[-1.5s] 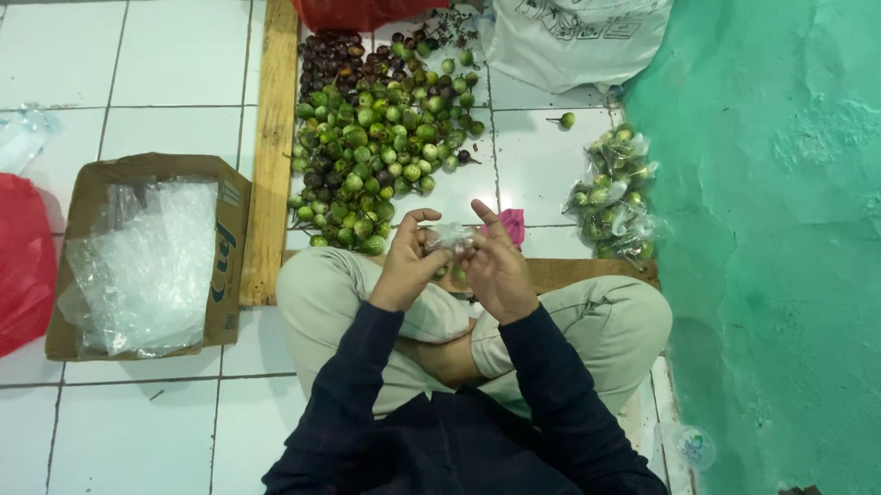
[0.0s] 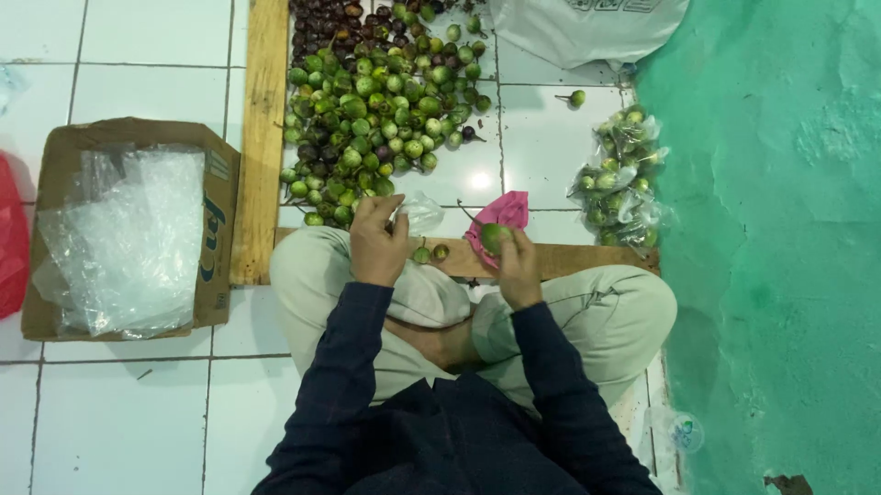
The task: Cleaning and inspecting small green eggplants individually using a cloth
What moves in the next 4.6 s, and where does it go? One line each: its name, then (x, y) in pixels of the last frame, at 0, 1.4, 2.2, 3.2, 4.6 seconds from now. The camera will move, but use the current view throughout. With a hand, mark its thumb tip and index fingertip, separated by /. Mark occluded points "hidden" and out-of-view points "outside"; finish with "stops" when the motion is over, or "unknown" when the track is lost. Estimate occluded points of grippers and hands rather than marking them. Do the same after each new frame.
small clear plastic bag: (420, 213) (457, 232) (478, 209) (440, 204) (432, 202)
large round green eggplant: (494, 238) (473, 222) (479, 223) (437, 207) (429, 204)
left hand: (398, 211)/(401, 195) (447, 226)/(461, 210) (450, 222)/(465, 208) (420, 192)/(433, 181) (413, 191)/(419, 194)
right hand: (503, 234)/(489, 234) (462, 228)/(484, 215) (476, 223)/(495, 215) (445, 261)/(450, 227) (472, 200)/(468, 201)

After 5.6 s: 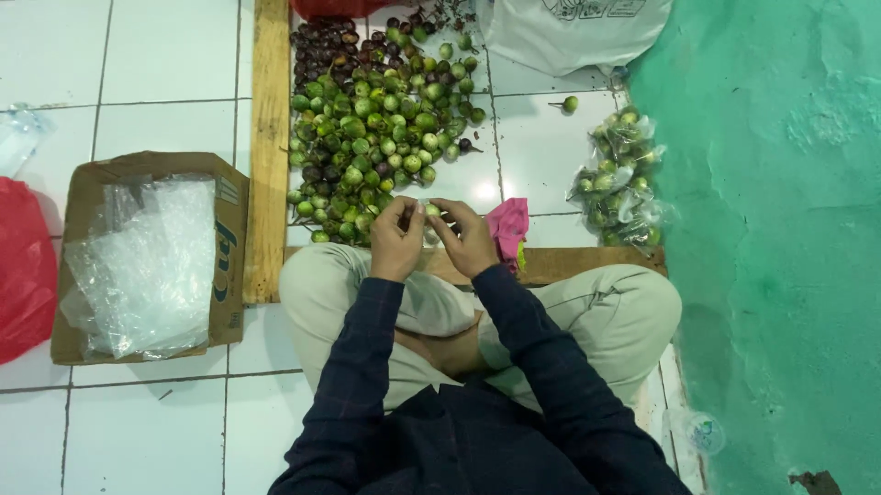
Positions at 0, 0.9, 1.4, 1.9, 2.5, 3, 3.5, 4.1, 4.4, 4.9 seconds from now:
small clear plastic bag: (429, 227) (425, 219) (438, 212) (450, 214) (462, 221) (469, 224) (460, 220) (483, 238) (474, 226) (423, 198)
large round green eggplant: (429, 237) hidden hidden hidden hidden hidden (463, 228) (477, 266) (478, 261) (481, 251)
left hand: (418, 208)/(423, 214) (415, 203)/(427, 208) (442, 222)/(449, 222) (435, 212)/(442, 210) (456, 236)/(457, 226) (452, 215)/(466, 206) (449, 196)/(463, 170) (485, 233)/(492, 239) (465, 226)/(467, 242) (412, 194)/(410, 197)
right hand: (430, 218)/(431, 201) (425, 219)/(428, 195) (452, 217)/(453, 221) (464, 212)/(462, 218) (487, 201)/(481, 184) (499, 208)/(486, 192) (477, 206)/(476, 212) (498, 185)/(500, 190) (492, 212)/(486, 143) (439, 187)/(438, 190)

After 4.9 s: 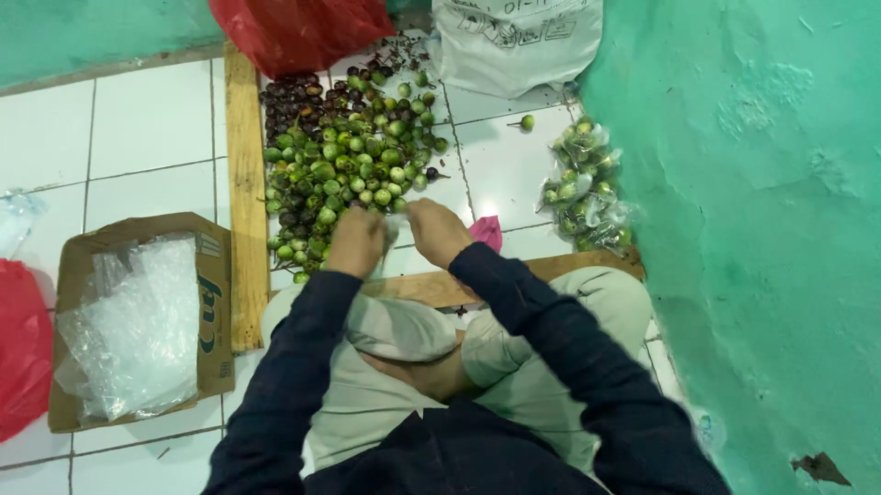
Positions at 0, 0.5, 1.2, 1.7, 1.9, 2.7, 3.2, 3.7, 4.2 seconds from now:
small clear plastic bag: (392, 228) (432, 261) (477, 206) (528, 144) (545, 123) (557, 126) (545, 126) stops
large round green eggplant: (444, 273) (444, 263) (496, 178) (520, 140) (538, 119) (551, 124) (539, 122) stops
pink cloth: (485, 238) (485, 238) (485, 238) (485, 238) (485, 238) (485, 238) (485, 238) (485, 238) (458, 261)
left hand: (381, 226)/(380, 229) (409, 239)/(417, 225) (469, 189)/(470, 188) (530, 153)/(512, 133) (546, 132)/(530, 113) (536, 148)/(536, 129) (455, 217)/(456, 203) (423, 242)/(418, 215) (449, 276)/(447, 274)
right hand: (406, 216)/(406, 219) (419, 233)/(413, 230) (470, 203)/(469, 194) (543, 129)/(542, 132) (563, 111)/(574, 109) (570, 124)/(572, 120) (494, 190)/(498, 177) (480, 243)/(479, 237) (467, 229)/(460, 220)

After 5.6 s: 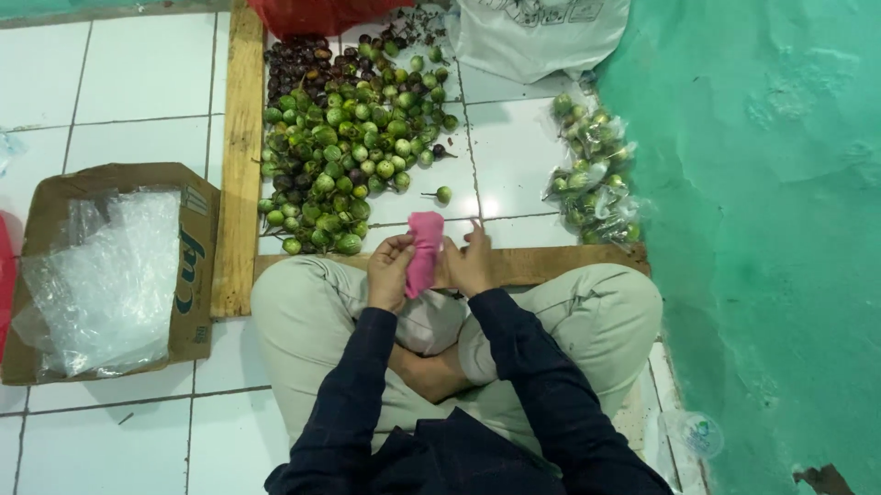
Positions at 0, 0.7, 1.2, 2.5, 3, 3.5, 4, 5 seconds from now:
pink cloth: (424, 250) (476, 207) (432, 207) (456, 226) (461, 225) (452, 231) (474, 217) (492, 208)
green eggplant with long stem: (443, 194) (443, 197) hidden (443, 223) (444, 225) (438, 237) (441, 221) (443, 223)
left hand: (414, 246)/(409, 236) (451, 209)/(440, 186) (442, 235)/(442, 221) (448, 236)/(440, 214) (450, 234)/(442, 219) (451, 236)/(451, 220) (437, 225)/(435, 211) (438, 227)/(441, 212)
right hand: (445, 239)/(472, 223) (488, 199)/(479, 199) (444, 210)/(446, 192) (472, 209)/(457, 212) (461, 214)/(459, 211) (450, 218)/(450, 209) (491, 198)/(475, 207) (522, 198)/(496, 209)

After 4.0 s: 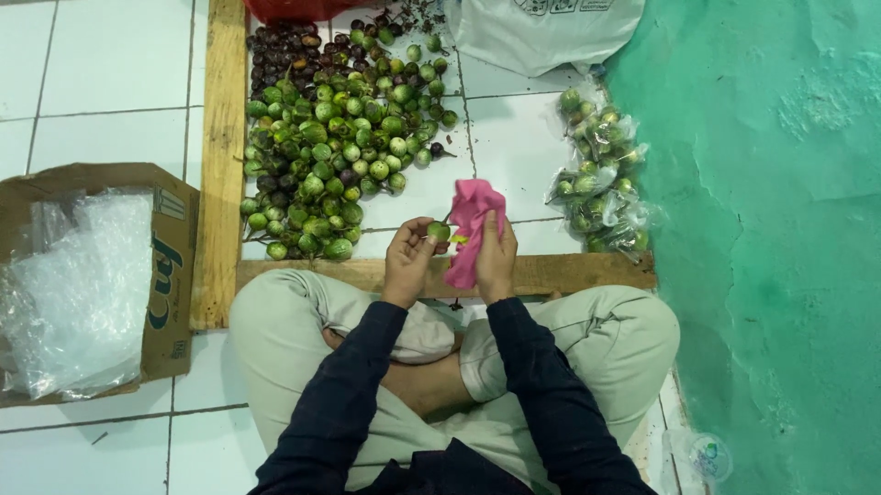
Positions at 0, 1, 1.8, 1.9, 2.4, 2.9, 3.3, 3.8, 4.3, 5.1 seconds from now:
pink cloth: (474, 228) (492, 219) (449, 234) (442, 235) (448, 242) (456, 238) (456, 239) (442, 237) (449, 235) (440, 245)
left hand: (433, 236)/(431, 221) (434, 236)/(437, 220) (439, 239)/(438, 223) (438, 244)/(436, 230) (440, 237)/(447, 233) (446, 242)/(448, 222) (444, 241)/(445, 228) (434, 238)/(437, 229) (437, 235)/(443, 228) (429, 230)/(434, 238)
right hand: (492, 210)/(474, 220) (526, 213)/(497, 224) (453, 211)/(443, 198) (448, 227)/(444, 214) (440, 234)/(445, 219) (459, 214)/(442, 217) (461, 219)/(454, 225) (445, 229)/(444, 214) (456, 220)/(446, 210) (436, 232)/(435, 222)

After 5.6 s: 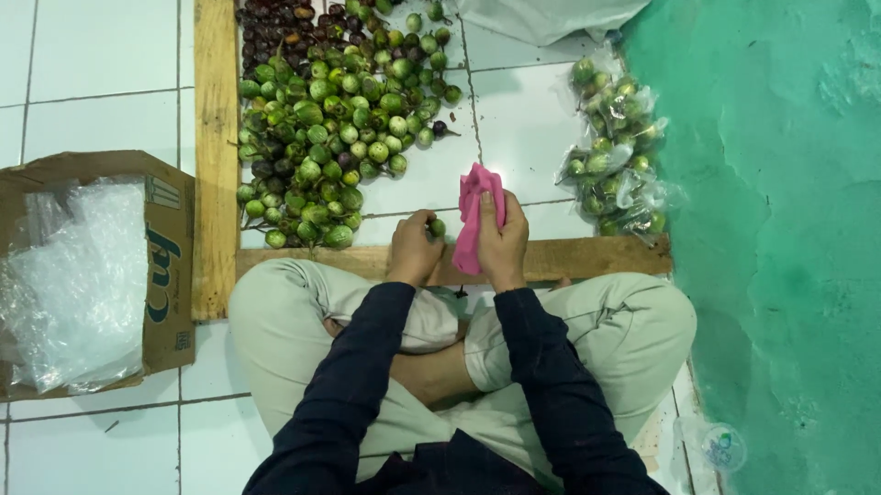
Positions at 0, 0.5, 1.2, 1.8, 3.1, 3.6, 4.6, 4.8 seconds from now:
pink cloth: (476, 216) (481, 211) (459, 213) (461, 216) (445, 222) (455, 237) (443, 227) (455, 226)
yellowish green eggplant: hidden hidden hidden (400, 160) (434, 218) (438, 224) stops
left hand: (437, 240)/(433, 220) (435, 223)/(424, 214) (388, 162)/(374, 141) (406, 163)/(395, 148) (429, 217)/(437, 206) (453, 235)/(451, 216) (436, 224)/(440, 223) (446, 224)/(449, 221)
right hand: (486, 193)/(478, 197) (493, 191)/(482, 194) (467, 192)/(459, 193) (489, 197)/(468, 205) (448, 203)/(438, 189) (461, 205)/(453, 224) (442, 207)/(439, 205) (463, 197)/(453, 218)

